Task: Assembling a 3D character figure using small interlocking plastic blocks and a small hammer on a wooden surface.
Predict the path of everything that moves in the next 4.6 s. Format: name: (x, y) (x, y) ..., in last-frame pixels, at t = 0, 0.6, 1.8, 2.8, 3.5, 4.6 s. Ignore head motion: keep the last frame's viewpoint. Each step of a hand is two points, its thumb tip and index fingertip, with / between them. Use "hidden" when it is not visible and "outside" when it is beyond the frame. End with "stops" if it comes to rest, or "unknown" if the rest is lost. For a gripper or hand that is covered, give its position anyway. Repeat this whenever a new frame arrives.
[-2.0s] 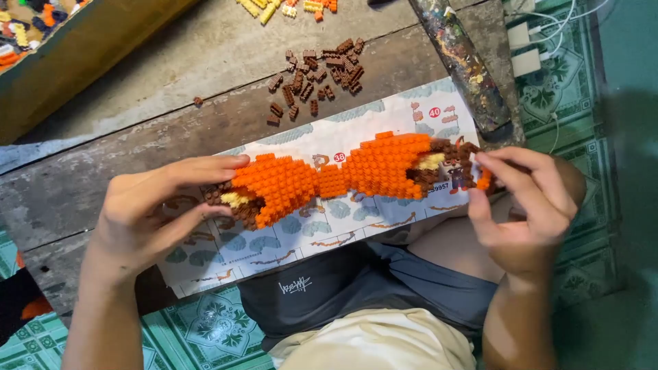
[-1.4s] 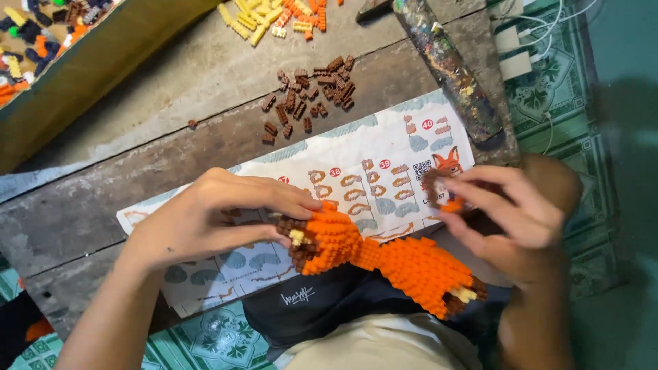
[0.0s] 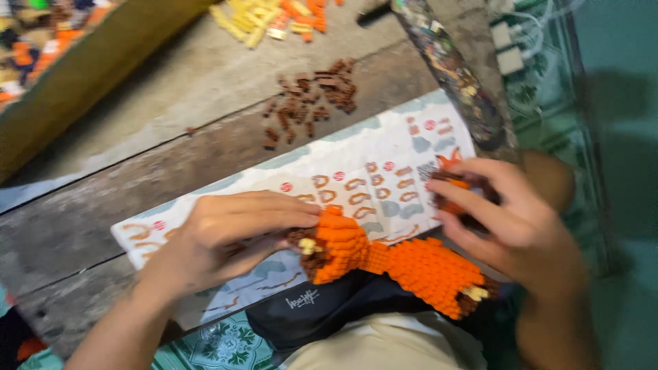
orange block fox-ear assembly: (380, 259) (379, 284) (390, 303) (382, 277) (364, 207) (358, 212)
small paint-speckled hammer: (444, 62) (444, 62) (444, 62) (444, 62) (444, 62) (400, 157)
small brown and orange block section: (452, 192) (303, 255) (295, 265) hidden hidden hidden
left hand: (291, 246)/(315, 223) (282, 255)/(306, 228) (284, 269)/(302, 242) (280, 258)/(296, 227) (263, 225)/(263, 191) (261, 227)/(261, 200)
right hand: (444, 213)/(433, 185) (302, 283)/(310, 252) (297, 291)/(306, 248) (454, 309)/(451, 259) (482, 160)/(483, 89) (440, 204)/(395, 144)

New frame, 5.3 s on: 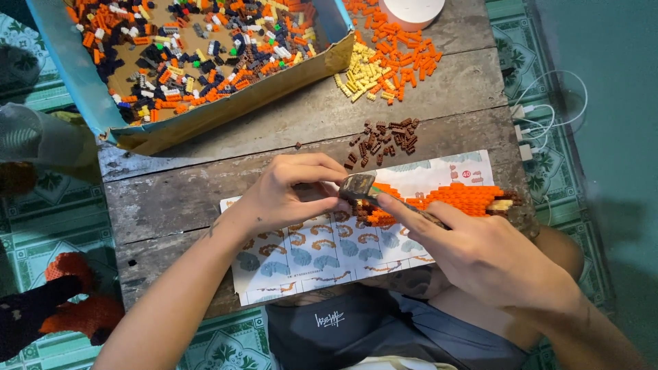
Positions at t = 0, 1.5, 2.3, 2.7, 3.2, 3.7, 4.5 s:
small paint-speckled hammer: (391, 201) (425, 224) (406, 234) (421, 244) (409, 233) (391, 218) (381, 214)
right hand: (427, 242)/(386, 198) (440, 254)/(429, 226) (444, 283)/(413, 238) (468, 286)/(429, 257) (446, 276)/(417, 237) (427, 271)/(398, 224) (422, 256)/(390, 216)

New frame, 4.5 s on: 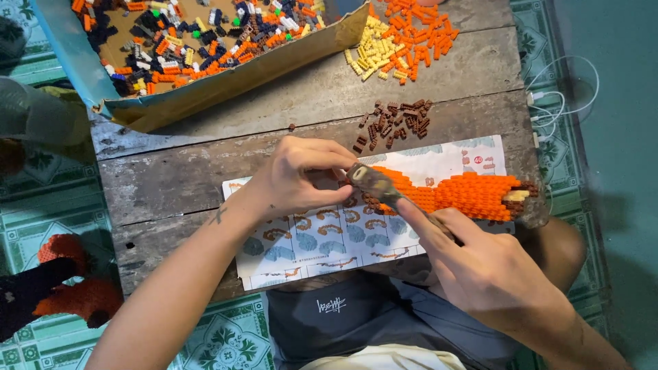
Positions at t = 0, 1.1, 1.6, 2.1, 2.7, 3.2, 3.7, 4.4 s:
small paint-speckled hammer: (396, 200) (410, 203) (413, 193) (460, 213) (445, 218) (417, 215) (413, 211) (501, 147)
left hand: (357, 190)/(360, 174) (359, 189)/(363, 175) (359, 189)/(364, 174) (358, 187)/(363, 169) (351, 177)/(367, 163) (357, 182)/(366, 160) (350, 179)/(363, 161) (372, 202)/(386, 201)
right hand: (435, 244)/(406, 202) (441, 246)/(423, 209) (443, 247)/(427, 200) (492, 269)/(475, 222) (477, 281)/(458, 233) (493, 300)/(433, 228) (487, 285)/(430, 222) (519, 200)/(514, 149)

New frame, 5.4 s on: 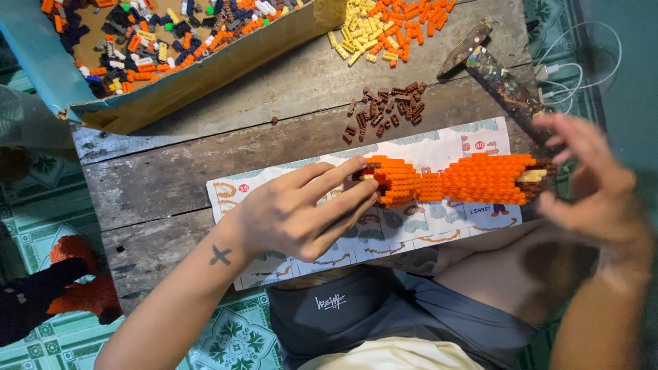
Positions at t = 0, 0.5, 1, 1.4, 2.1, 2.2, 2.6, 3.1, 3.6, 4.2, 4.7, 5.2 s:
orange block fox-ear assembly: (437, 185) (435, 183) (442, 199) (441, 200) (441, 198) (441, 200) (439, 199) (441, 199) (438, 193) (437, 193) (430, 171) (443, 166)
left hand: (361, 204)/(374, 198) (355, 202)/(376, 198) (362, 199)/(361, 177) (355, 192)/(358, 173) (348, 185)/(354, 171) (348, 183)/(355, 172) (351, 186)/(357, 174) (348, 186)/(356, 165) (353, 189)/(350, 153) (350, 186)/(349, 157) (343, 181)/(345, 171) (345, 192)/(340, 190)
right hand: (547, 191)/(557, 119) (484, 206)/(518, 135) (513, 187)/(531, 117) (507, 178)/(520, 116) (511, 178)/(525, 115) (510, 179)/(525, 116) (510, 179)/(523, 117) (509, 179)/(522, 117) (506, 180)/(527, 120) (501, 188)/(532, 119) (472, 199)/(530, 152) (503, 200)/(541, 208)

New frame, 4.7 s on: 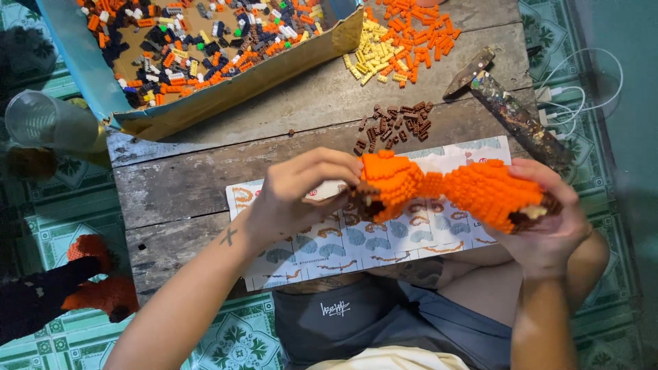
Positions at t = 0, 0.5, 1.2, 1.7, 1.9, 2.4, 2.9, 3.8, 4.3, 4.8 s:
orange block fox-ear assembly: (437, 187) (450, 182) (408, 190) (389, 177) (366, 179) (253, 184) (209, 176) (210, 165) stops
tiny brown brick: hidden hidden hidden hidden hidden hidden hidden (410, 140) (416, 187) (423, 239)
left hand: (356, 193)/(358, 183) (357, 203)/(353, 201) (329, 162)/(346, 148) (303, 154)/(325, 136) (271, 156)/(299, 138) (175, 186)/(172, 160) (128, 212)/(112, 157) (384, 214)/(391, 211) (419, 232)/(424, 227) (426, 238)/(420, 238)
right hand: (477, 214)/(532, 172) (506, 217)/(543, 225) (456, 218)/(506, 159) (492, 184)/(503, 161) (493, 177)/(490, 171) (490, 184)/(485, 180) (473, 194)/(469, 185) (414, 141)/(413, 129) (461, 245)/(459, 241) (418, 263)/(421, 252)

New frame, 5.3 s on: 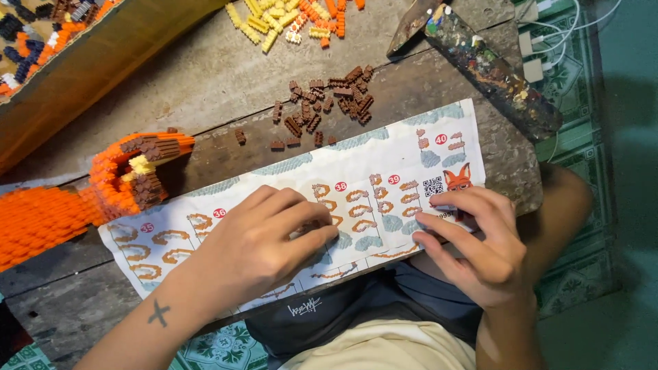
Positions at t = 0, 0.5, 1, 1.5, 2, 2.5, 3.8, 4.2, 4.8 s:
left hand: (324, 237)/(332, 229) (321, 237)/(319, 230) (320, 240)/(318, 230) (326, 242)/(318, 233) (323, 244)/(320, 233) (312, 227)/(324, 217) (340, 252)/(341, 228) stops
right hand: (414, 231)/(419, 215) (422, 242)/(428, 225) (425, 244)/(428, 226) (428, 237)/(429, 225) (397, 196)/(392, 183) (346, 155)/(347, 142) (350, 249)/(356, 245) (354, 245)/(358, 240) (350, 242)/(353, 237)

